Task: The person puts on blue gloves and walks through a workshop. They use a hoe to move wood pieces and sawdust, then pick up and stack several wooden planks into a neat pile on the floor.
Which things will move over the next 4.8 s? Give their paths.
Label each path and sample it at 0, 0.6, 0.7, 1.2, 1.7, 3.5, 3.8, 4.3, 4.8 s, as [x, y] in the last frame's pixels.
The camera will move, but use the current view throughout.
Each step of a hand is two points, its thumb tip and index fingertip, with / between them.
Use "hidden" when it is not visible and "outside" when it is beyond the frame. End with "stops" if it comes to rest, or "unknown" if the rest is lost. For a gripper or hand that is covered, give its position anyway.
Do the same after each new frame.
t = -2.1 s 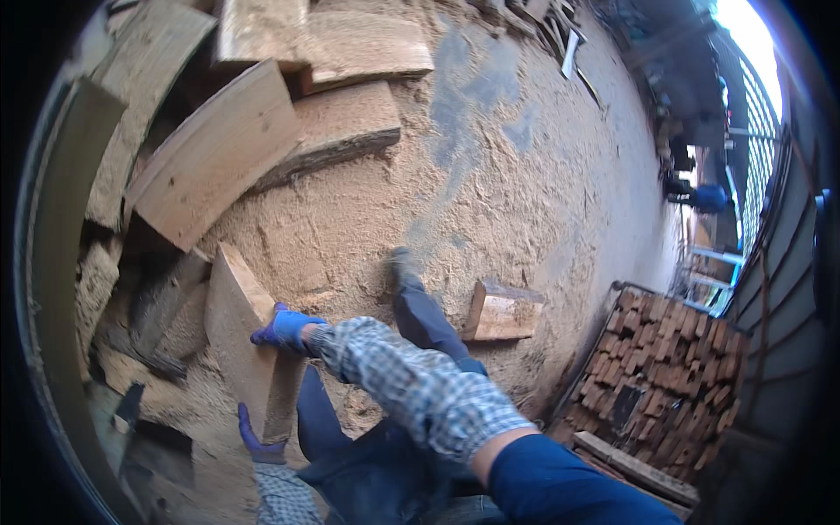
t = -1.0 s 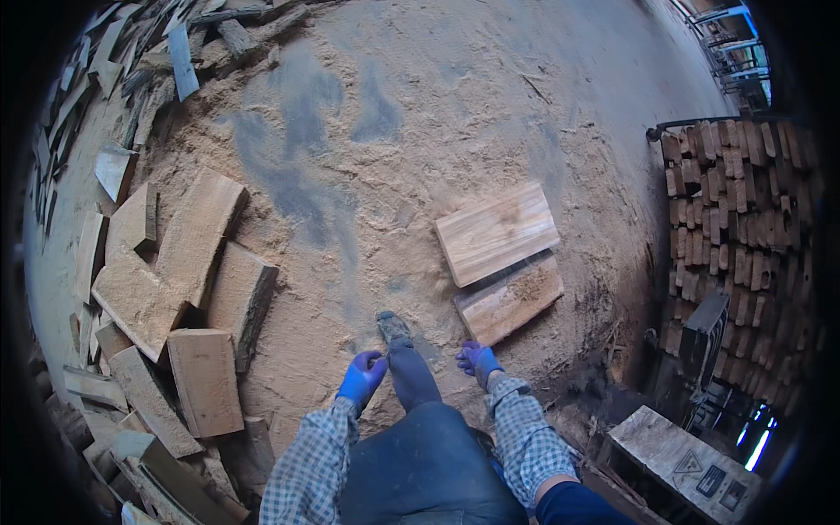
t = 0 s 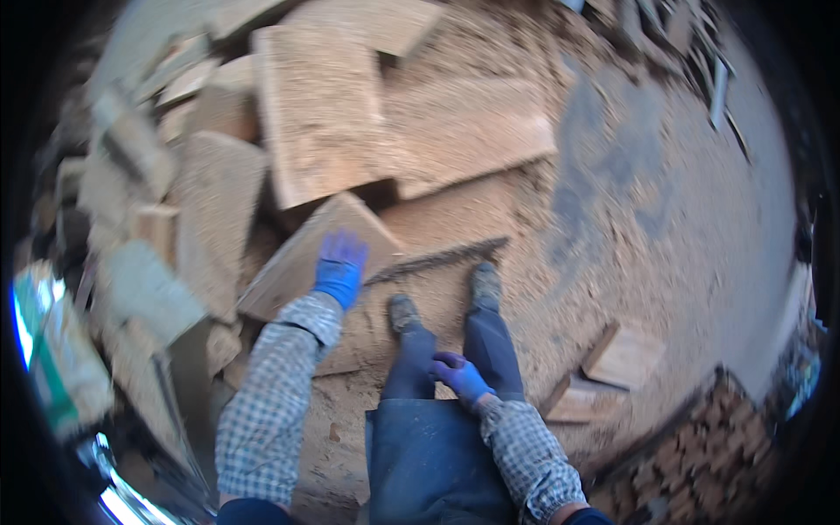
thick orange-grained plank with bark edge: [315, 260] [330, 330] [307, 337] [304, 356] [320, 375] [603, 401] stops
broad sawdust-covered plank: [323, 112] [323, 112] [323, 112] [323, 112] [323, 112] [323, 112] [312, 112] [314, 97] [420, 89]
left hand: [351, 272]/[352, 245] [328, 319]/[333, 305] [304, 353]/[310, 340] [290, 410]/[268, 383] [299, 411]/[312, 404] [324, 267]/[309, 263] [273, 191]/[280, 187] [369, 143]/[322, 165] [490, 197]/[459, 164]
right hand: [434, 364]/[433, 357] [432, 345]/[424, 347] [423, 348]/[417, 352] [346, 364]/[357, 363] [360, 392]/[373, 382] [472, 361]/[470, 354] [453, 307]/[449, 303] [487, 213]/[490, 206] [457, 99]/[470, 97]

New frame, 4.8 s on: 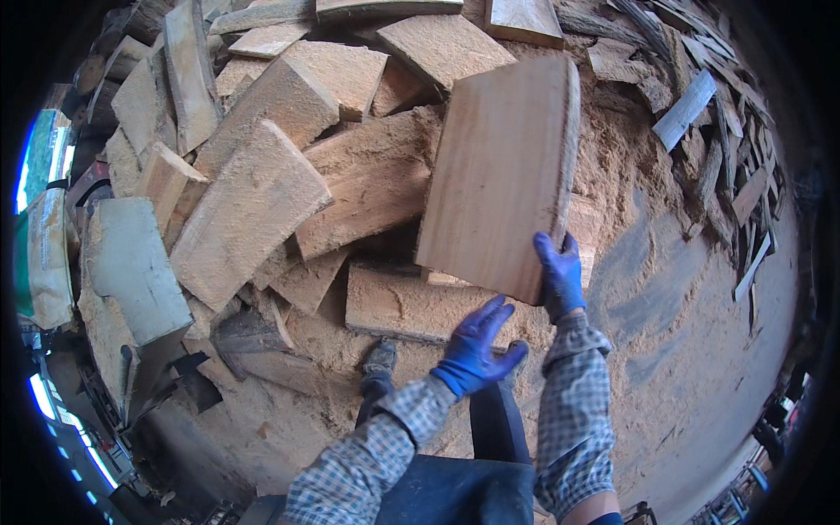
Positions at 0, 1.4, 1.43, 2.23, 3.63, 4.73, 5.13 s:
broad sawdust-covered plank: [501, 177] [504, 373] [512, 380] [608, 440] stops
long reddish sawdust-covered plank: [583, 236] [583, 236] [583, 236] [583, 236] [511, 340] [557, 486] [557, 486]
left hand: [521, 347]/[509, 303] [535, 427]/[522, 418] [548, 431]/[535, 423] [454, 417]/[443, 397] [491, 426]/[483, 411] [558, 513]/[565, 485] [353, 390]/[342, 376]
right hand: [541, 236]/[550, 228] [549, 443]/[524, 435] [555, 452]/[531, 444] [504, 455]/[503, 447] [528, 412]/[520, 400] outside [497, 475]/[495, 463]

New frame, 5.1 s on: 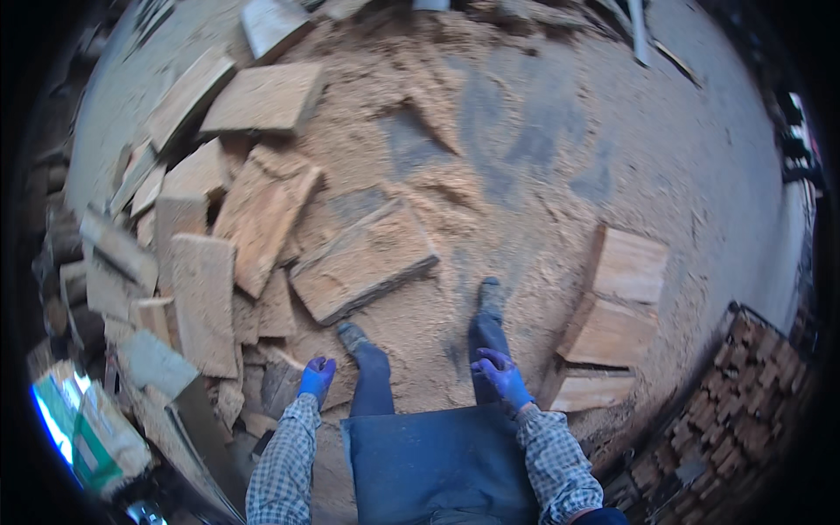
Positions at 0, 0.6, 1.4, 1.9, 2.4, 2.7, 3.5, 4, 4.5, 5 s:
narrow dusty plank with dark bark edges: [364, 260] [364, 260] [407, 251] [431, 246] [444, 209] [445, 215] [608, 257] [639, 268] stops
left hand: [331, 364]/[323, 361] [311, 308]/[316, 309] [318, 292]/[338, 294] [379, 248]/[367, 242] [437, 170]/[421, 185] [452, 175]/[435, 187] [691, 247]/[670, 220] [569, 262]/[546, 250] [552, 249]/[531, 242] [519, 303]/[494, 293]
right hand: [480, 362]/[477, 353] [395, 361]/[397, 362] [402, 294]/[385, 294] [463, 291]/[446, 296] [500, 232]/[483, 257] [511, 227]/[490, 252] [668, 322]/[656, 327] [558, 401]/[545, 403] [589, 439]/[575, 440] [617, 388]/[607, 393]

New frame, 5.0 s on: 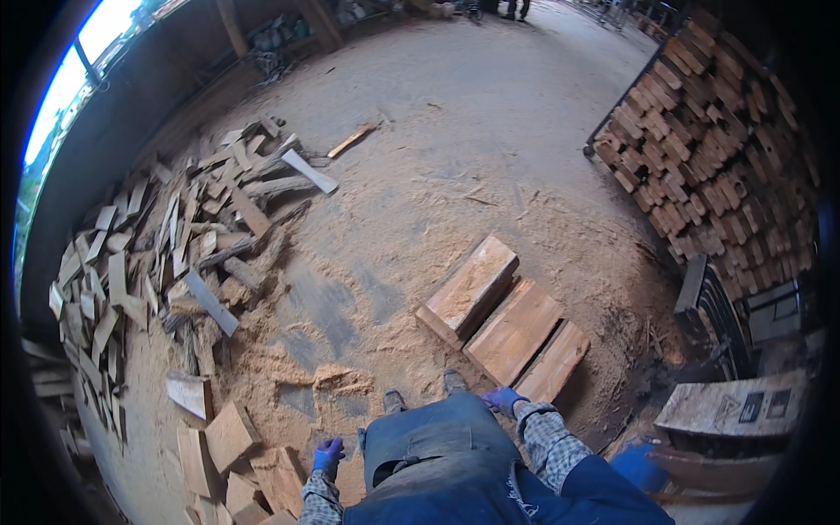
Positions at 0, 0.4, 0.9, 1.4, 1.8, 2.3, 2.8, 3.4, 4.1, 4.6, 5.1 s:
wide rectangular dusty plank: [232, 434] [232, 434] [232, 434] [232, 434] [232, 434] [243, 438] [242, 443] [271, 419] [389, 271] stops
left hand: [339, 440]/[341, 441] [382, 501]/[387, 502] [364, 507]/[373, 505] [292, 498]/[299, 493] [277, 480]/[284, 481] [248, 443]/[257, 443] [224, 454]/[238, 453] [225, 438]/[239, 435] [284, 334]/[291, 335] [238, 436]/[243, 439] [230, 465]/[239, 469]
right hand: [480, 396]/[484, 402] [461, 369]/[467, 371] [364, 377]/[370, 377] [283, 378]/[294, 370] [223, 387]/[230, 381] [227, 415]/[232, 404] [216, 413]/[228, 412] [254, 400]/[268, 406] [360, 337]/[369, 341] [301, 363]/[310, 364] [188, 374]/[197, 374]

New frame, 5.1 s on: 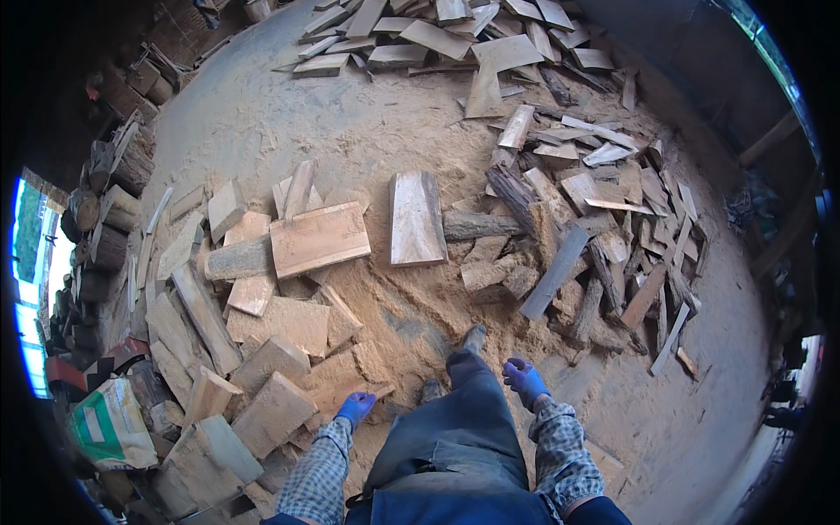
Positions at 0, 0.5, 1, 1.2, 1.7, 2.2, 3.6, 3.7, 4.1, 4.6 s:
whitish plank with bark edge: [417, 218] [417, 218] [422, 232] [413, 238] [423, 243] [423, 325] [599, 475] [599, 475] [599, 475] hidden
left hand: [374, 395]/[372, 398] [375, 298]/[373, 303] [406, 245]/[398, 256] [399, 247]/[393, 255] [394, 245]/[391, 253] [414, 289]/[410, 305] [553, 408]/[558, 398] [562, 403]/[566, 392] [492, 444]/[497, 439] [379, 421]/[388, 423]
right hand: [508, 364]/[506, 364] [470, 273]/[475, 276] [442, 247]/[455, 251] [439, 246]/[448, 254] [445, 258]/[449, 276] [440, 345]/[433, 359] [409, 383]/[405, 372] [410, 371]/[409, 362] [389, 327]/[392, 312] [385, 256]/[399, 252]

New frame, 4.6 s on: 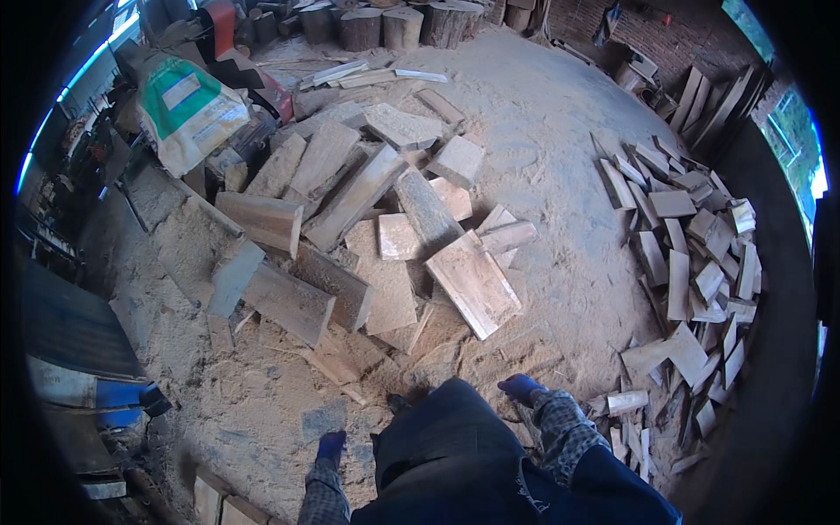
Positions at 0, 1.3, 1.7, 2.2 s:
tan plank with orange edges: [474, 283] [467, 286] [480, 296] [523, 338]
left hand: [345, 430]/[346, 436] [421, 262]/[422, 270] [436, 277]/[442, 276] [506, 327]/[504, 336]
right hand: [499, 383]/[505, 389] [473, 228]/[478, 229] [503, 241]/[500, 247] [554, 309]/[551, 320]

